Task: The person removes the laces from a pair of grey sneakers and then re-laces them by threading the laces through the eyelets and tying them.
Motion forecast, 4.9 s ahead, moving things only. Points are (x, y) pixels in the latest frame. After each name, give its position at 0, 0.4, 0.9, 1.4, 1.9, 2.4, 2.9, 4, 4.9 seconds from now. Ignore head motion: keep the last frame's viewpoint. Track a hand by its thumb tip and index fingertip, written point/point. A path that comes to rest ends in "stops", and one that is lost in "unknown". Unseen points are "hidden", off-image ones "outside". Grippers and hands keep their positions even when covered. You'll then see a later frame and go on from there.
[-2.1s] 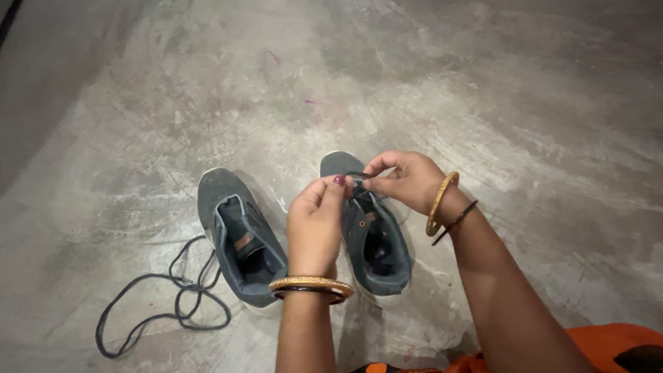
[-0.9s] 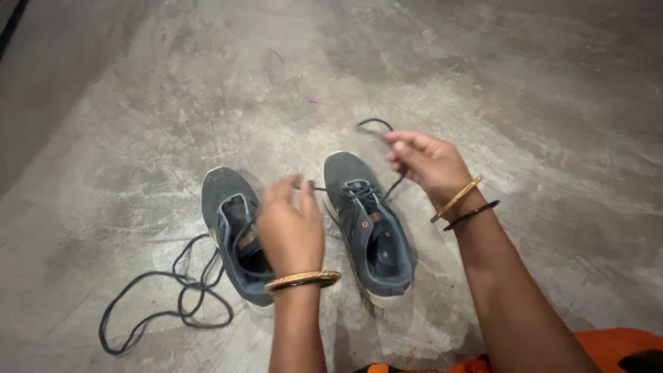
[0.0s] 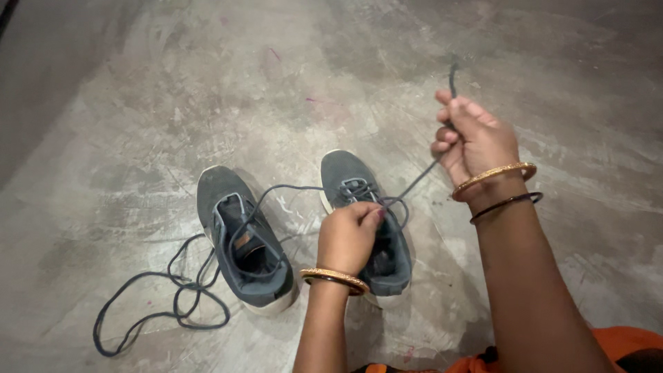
left hand: (377, 210)/(378, 208) (379, 225)/(358, 203) (360, 210)/(345, 201) (365, 207)/(337, 205) (343, 212)/(340, 203) (338, 218)/(344, 209) (343, 214)/(346, 203) (342, 198)/(337, 187) (329, 195)/(328, 193)
right hand: (454, 102)/(437, 97) (439, 105)/(434, 102) (382, 178)/(372, 183) (381, 184)/(369, 188) (366, 195)/(365, 198) (361, 203)/(360, 203) (362, 206)/(361, 204) (355, 200)/(353, 193) (346, 223)/(347, 192)

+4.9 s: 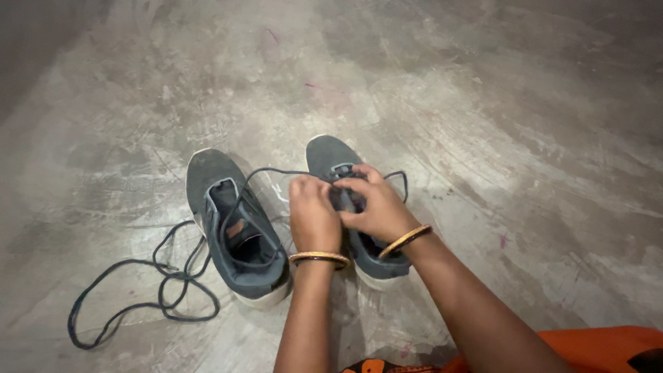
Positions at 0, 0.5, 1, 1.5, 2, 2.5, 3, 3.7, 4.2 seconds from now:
left hand: (323, 187)/(321, 185) (279, 173)/(274, 172) (337, 200)/(334, 201) (278, 178)/(276, 177) (344, 197)/(347, 183) (319, 185)/(315, 189) (339, 186)/(319, 180) (278, 197)/(287, 190) (323, 174)/(319, 177)
right hand: (339, 216)/(340, 185) (336, 207)/(343, 187) (342, 203)/(345, 185) (340, 207)/(378, 163) (348, 196)/(377, 161) (344, 204)/(384, 157) (343, 202)/(390, 155) (339, 204)/(396, 156) (346, 193)/(356, 150)

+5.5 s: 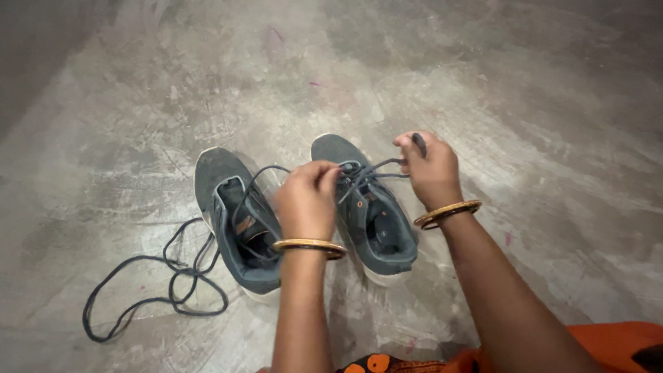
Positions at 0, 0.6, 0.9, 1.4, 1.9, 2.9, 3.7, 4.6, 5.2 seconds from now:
left hand: (335, 170)/(328, 163) (354, 182)/(356, 180) (354, 178)/(347, 175) (351, 190)/(337, 191) (333, 192)/(336, 190) (336, 188)/(335, 188) (340, 187)/(334, 184) (305, 196)/(317, 196) (288, 197)/(302, 197)
right hand: (403, 141)/(398, 142) (401, 144)/(415, 122) (371, 184)/(338, 162) (364, 166)/(363, 161) (358, 184)/(354, 174) (349, 190)/(349, 184) (352, 189)/(349, 185) (349, 212)/(354, 173) (349, 214)/(365, 157)

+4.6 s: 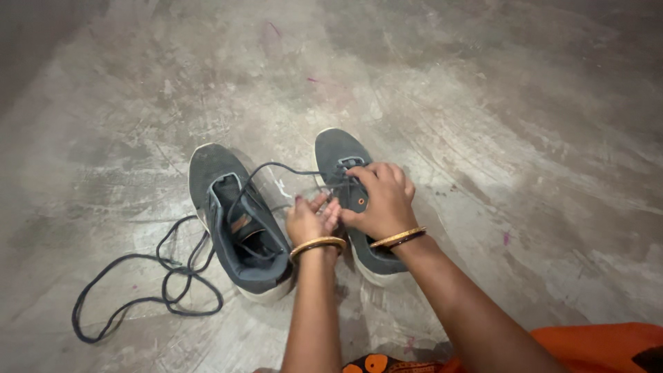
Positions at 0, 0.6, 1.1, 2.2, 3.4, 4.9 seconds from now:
left hand: (300, 197)/(312, 197) (283, 197)/(297, 197) (296, 196)/(307, 198) (298, 198)/(315, 194) (328, 188)/(325, 190) (341, 178)/(328, 177)
right hand: (346, 213)/(352, 174) (346, 215)/(363, 158) (345, 214)/(364, 155) (345, 213)/(375, 146) (345, 215)/(348, 170) (343, 212)/(343, 184)

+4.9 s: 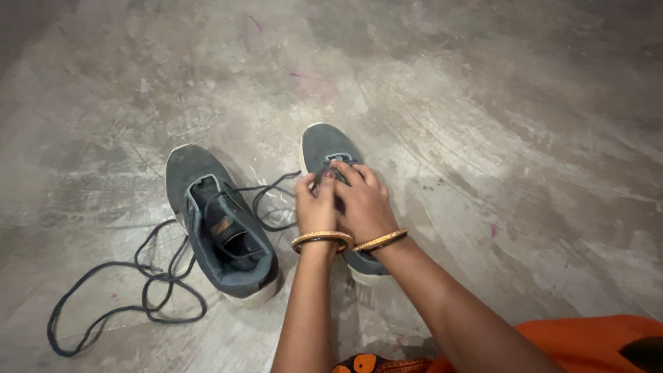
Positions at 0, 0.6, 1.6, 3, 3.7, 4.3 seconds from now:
dark grey shoelace: (325, 175) (327, 175) (331, 186) (339, 176) (344, 185) (346, 185)
left hand: (326, 176)/(313, 176) (303, 172)/(309, 161) (322, 202)/(333, 187) (319, 190)/(320, 176) (356, 217)/(360, 203) (348, 210)/(355, 204)
right hand: (328, 211)/(328, 183) (330, 213)/(326, 194) (363, 167)/(343, 158) (359, 159)/(355, 156) (378, 201)/(373, 193) (372, 201)/(375, 188)

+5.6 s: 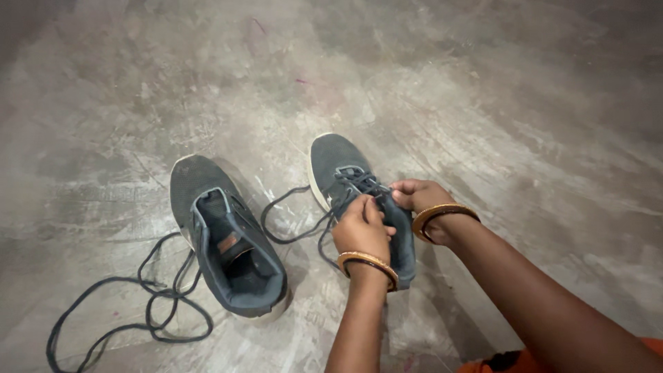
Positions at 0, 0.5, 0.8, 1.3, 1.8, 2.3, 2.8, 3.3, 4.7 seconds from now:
dark grey shoelace: (360, 188) (358, 187) (355, 186) (352, 186) stops
left hand: (371, 199)/(375, 197) (372, 197)/(374, 199) (371, 197)/(375, 194) (366, 196)/(371, 195) (375, 196)/(363, 199) (370, 198)/(364, 198) (376, 196)/(368, 205) (374, 197)/(366, 205) (392, 206)/(317, 209)
right hand: (394, 194)/(386, 191) (392, 194)/(384, 193) (388, 189)/(384, 191) (384, 196)/(379, 189) (387, 179)/(388, 175) (368, 195)/(363, 177) (384, 162)/(378, 163) (366, 190)/(363, 186) (413, 141)/(402, 141)

